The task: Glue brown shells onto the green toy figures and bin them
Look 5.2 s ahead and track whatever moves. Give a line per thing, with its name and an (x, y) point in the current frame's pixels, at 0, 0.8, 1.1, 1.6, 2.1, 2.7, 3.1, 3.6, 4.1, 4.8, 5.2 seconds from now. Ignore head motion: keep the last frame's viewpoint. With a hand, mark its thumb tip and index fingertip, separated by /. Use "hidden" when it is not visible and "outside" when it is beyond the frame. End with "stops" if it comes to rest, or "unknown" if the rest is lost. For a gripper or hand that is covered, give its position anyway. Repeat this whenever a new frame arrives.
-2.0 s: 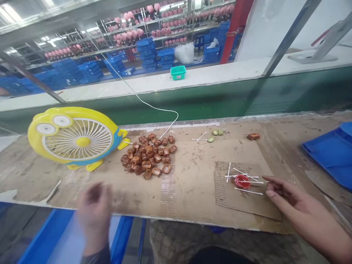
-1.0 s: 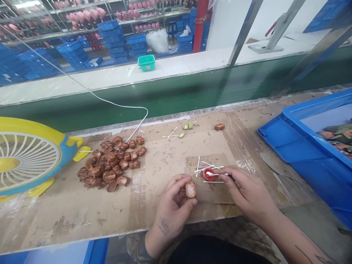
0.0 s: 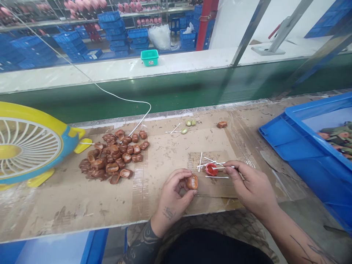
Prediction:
white cotton swab: (223, 168) (221, 169) (215, 179) (208, 180) (220, 166) (217, 174) (209, 177) (219, 167) (211, 176) (218, 168) (222, 167)
left hand: (194, 191)/(192, 176) (194, 190)/(193, 176) (195, 191)/(195, 177) (195, 191)/(197, 178) (194, 190)/(188, 177) (195, 191)/(193, 177) (195, 190)/(194, 176) (194, 185)/(190, 174) (195, 187)/(192, 174) (189, 181)/(190, 172) (197, 189)/(190, 174)
right hand: (227, 167)/(223, 168) (228, 168)/(224, 169) (223, 175)/(218, 177) (213, 178)/(209, 182) (224, 165)/(220, 167) (223, 171)/(218, 173) (214, 174)/(211, 178) (223, 165)/(220, 167) (218, 173)/(213, 175) (222, 167)/(219, 169) (225, 166)/(222, 167)

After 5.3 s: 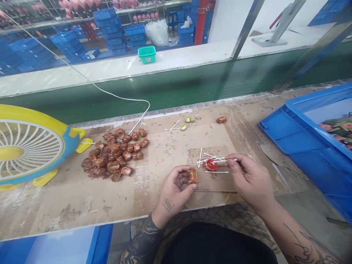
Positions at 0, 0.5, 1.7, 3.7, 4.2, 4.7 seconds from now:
brown shell: (193, 176) (193, 176) (192, 177) hidden (216, 191) (204, 196)
green toy figure: hidden hidden hidden hidden (276, 191) (219, 199)
white cotton swab: (225, 161) (209, 174) (219, 162) hidden hidden hidden
right hand: (227, 160)/(224, 161) (214, 169)/(211, 175) (224, 159)/(221, 161) outside (276, 201)/(277, 180) (227, 204)/(217, 197)

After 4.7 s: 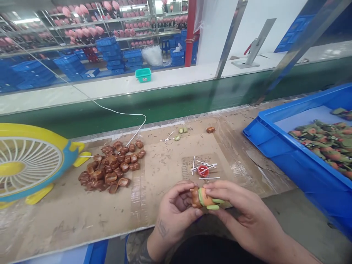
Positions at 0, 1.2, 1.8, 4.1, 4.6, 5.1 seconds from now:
brown shell: (195, 197) (192, 199) (194, 205) hidden hidden hidden
green toy figure: (207, 199) (199, 192) (200, 196) hidden hidden hidden
brown shell: hidden hidden hidden (114, 191) (126, 200) (163, 189)
left hand: (204, 215)/(193, 188) (185, 186)/(192, 201) (188, 192)/(195, 203) (106, 203)/(102, 197) (130, 202)/(129, 190) (167, 194)/(164, 181)
right hand: (215, 203)/(205, 196) (206, 200)/(190, 186) (205, 195)/(191, 194) unknown

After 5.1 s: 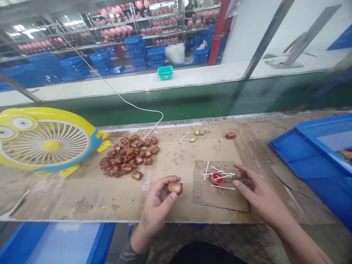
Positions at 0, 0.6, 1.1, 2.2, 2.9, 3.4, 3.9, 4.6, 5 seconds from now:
brown shell: (175, 188) (188, 194) (194, 189) (197, 189) (197, 191) (197, 188) (197, 188) stops
white cotton swab: hidden (223, 177) (228, 177) (229, 181) (213, 187) (225, 178) (229, 176) (211, 188) (228, 177)
left hand: (179, 193)/(177, 179) (184, 200)/(189, 181) (198, 199)/(194, 181) (202, 199)/(197, 183) (202, 201)/(201, 185) (201, 197)/(199, 182) (201, 196)/(196, 184) (196, 188)/(197, 179) (202, 195)/(197, 177)
right hand: (233, 177)/(231, 168) (221, 178)/(215, 177) (230, 177)/(225, 177) (233, 180)/(228, 181) (217, 186)/(213, 189) (228, 178)/(224, 179) (232, 175)/(228, 176) (216, 188)/(211, 191) (230, 176)/(227, 177)

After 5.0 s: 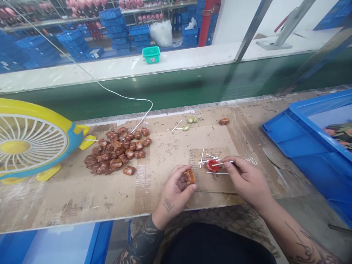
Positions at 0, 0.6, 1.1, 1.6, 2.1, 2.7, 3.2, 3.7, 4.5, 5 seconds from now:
brown shell: (190, 177) (195, 180) (195, 179) (194, 180) (194, 179) (195, 180) (193, 180) (194, 179) (206, 189) (206, 198)
green toy figure: hidden hidden hidden hidden hidden hidden hidden hidden (276, 193) (230, 202)
white cotton swab: (222, 164) (216, 172) (211, 173) (210, 175) (221, 163) (217, 172) (223, 163) hidden hidden hidden
left hand: (198, 185)/(192, 166) (201, 189)/(195, 171) (200, 187)/(195, 171) (191, 178)/(197, 174) (190, 177)/(195, 173) (194, 180)/(196, 173) (190, 178)/(195, 174) (192, 175)/(192, 173) (208, 201)/(202, 177) (210, 216)/(203, 186)
right hand: (224, 162)/(221, 163) (221, 168)/(217, 172) (214, 169)/(210, 173) (215, 174)/(210, 177) (224, 162)/(220, 163) (222, 168)/(217, 172) (226, 161)/(221, 163) outside (297, 190)/(268, 176) (223, 214)/(217, 188)

